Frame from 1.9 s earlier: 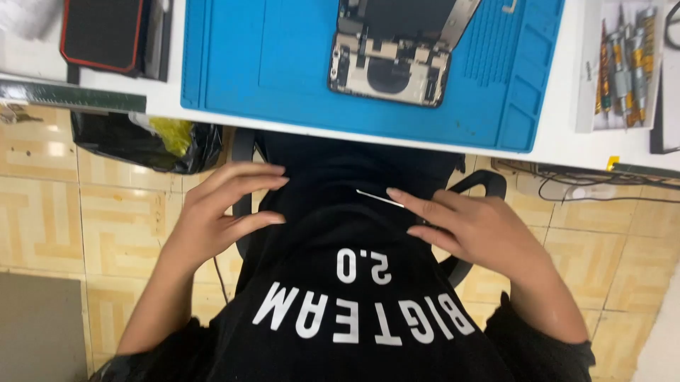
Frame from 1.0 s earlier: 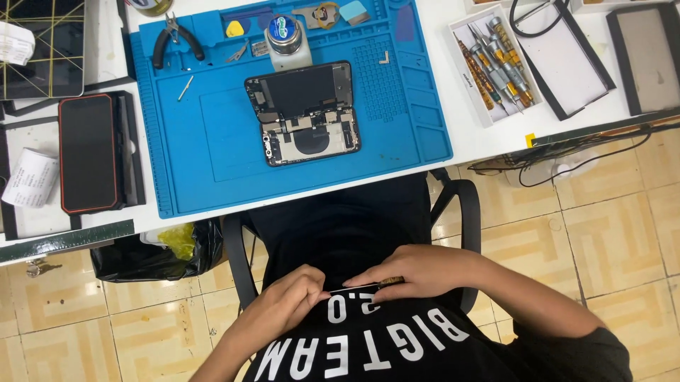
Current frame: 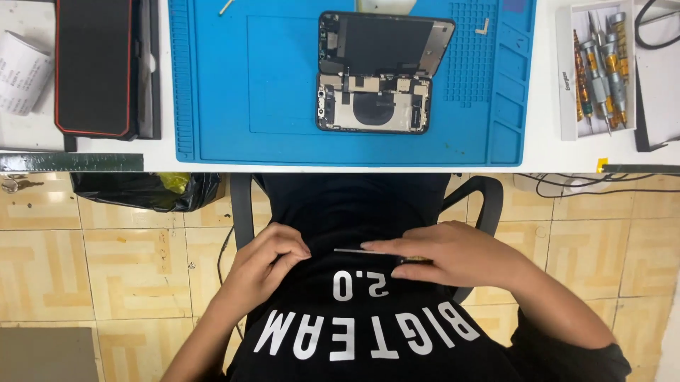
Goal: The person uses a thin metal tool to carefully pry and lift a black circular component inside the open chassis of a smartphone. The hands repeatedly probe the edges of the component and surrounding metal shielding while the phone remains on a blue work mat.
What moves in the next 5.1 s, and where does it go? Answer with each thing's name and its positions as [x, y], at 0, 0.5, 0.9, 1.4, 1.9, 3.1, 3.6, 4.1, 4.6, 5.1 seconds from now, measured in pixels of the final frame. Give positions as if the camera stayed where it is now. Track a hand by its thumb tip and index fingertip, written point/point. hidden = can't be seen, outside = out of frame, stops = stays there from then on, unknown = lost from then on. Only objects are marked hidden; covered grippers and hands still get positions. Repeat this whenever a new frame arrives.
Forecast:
thin metal pry tool with dark handle: [391, 256] [374, 255] [386, 267] [386, 277] [398, 242] [370, 126] stops
left hand: [294, 251]/[292, 256] [166, 230]/[135, 218] [338, 269]/[337, 266] [333, 273]/[316, 278] [227, 250]/[231, 227] [337, 124]/[266, 60] [331, 111]/[269, 60] stops
right hand: [395, 270]/[364, 245] [381, 271]/[351, 243] [378, 283]/[354, 255] [386, 288]/[358, 264] [403, 264]/[378, 224] [369, 158]/[360, 109] stops

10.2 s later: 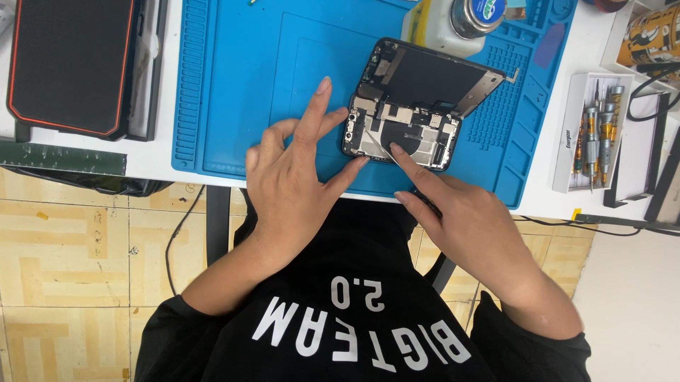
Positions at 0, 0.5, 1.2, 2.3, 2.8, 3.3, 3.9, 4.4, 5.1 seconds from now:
thin metal pry tool with dark handle: [405, 172] [416, 181] [424, 287] [418, 158] [414, 154] [412, 154] [413, 153] [413, 157] [418, 158]
left hand: [368, 151]/[322, 92] [367, 164]/[342, 115] [370, 274]/[374, 276] [359, 148]/[349, 161] [357, 144]/[348, 154] [356, 145]/[344, 156] [353, 147]/[342, 159] [358, 149]/[346, 158] [361, 152]/[349, 158]
right hand: [399, 204]/[394, 149] [415, 214]/[407, 159] [431, 303]/[397, 272] [419, 187]/[407, 134] [418, 187]/[405, 135] [415, 187]/[404, 135] [417, 186]/[404, 133] [420, 189]/[406, 137] [426, 192]/[411, 140]

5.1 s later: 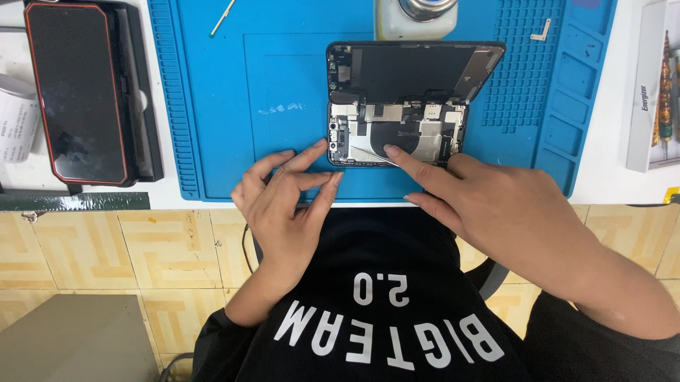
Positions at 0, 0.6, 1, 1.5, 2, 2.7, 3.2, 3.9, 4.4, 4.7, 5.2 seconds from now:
thin metal pry tool with dark handle: [404, 169] [404, 167] [402, 162] [402, 164] [402, 161] [400, 167] [405, 169] [441, 174] [436, 172] [428, 173] [407, 165]
left hand: [336, 172]/[324, 180] [337, 172]/[323, 182] [333, 174]/[322, 184] [333, 174]/[321, 184] [335, 173]/[323, 183] [335, 175]/[323, 182] [337, 176]/[326, 181] [389, 137]/[378, 142] [380, 134]/[366, 135] [376, 160]/[358, 161] [342, 223]/[338, 221]
right hand: [417, 205]/[392, 151] [412, 203]/[392, 145] [407, 197]/[392, 137] [405, 199]/[391, 140] [406, 199]/[392, 138] [407, 202]/[390, 145] [411, 205]/[396, 144] [439, 211]/[435, 148] [432, 209]/[425, 148] [427, 210]/[417, 147] [409, 199]/[396, 141]

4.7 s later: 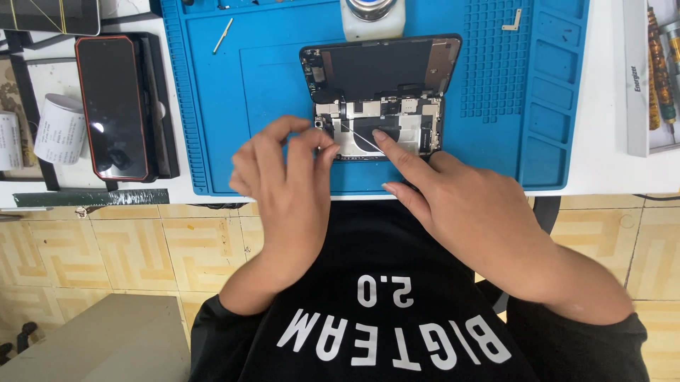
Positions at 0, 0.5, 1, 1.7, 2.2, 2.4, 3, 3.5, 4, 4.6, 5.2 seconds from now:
thin metal pry tool with dark handle: [391, 158] [373, 152] [370, 149] [370, 151] [370, 153] stops
left hand: [333, 145]/[320, 147] [322, 210]/[320, 210] [326, 197]/[317, 198] stops
right hand: [391, 193]/[379, 135] [377, 184]/[361, 130] [375, 186]/[359, 129] [375, 187]/[359, 131] [377, 188]/[359, 131] [377, 189]/[358, 132] [376, 189]/[359, 133] stops

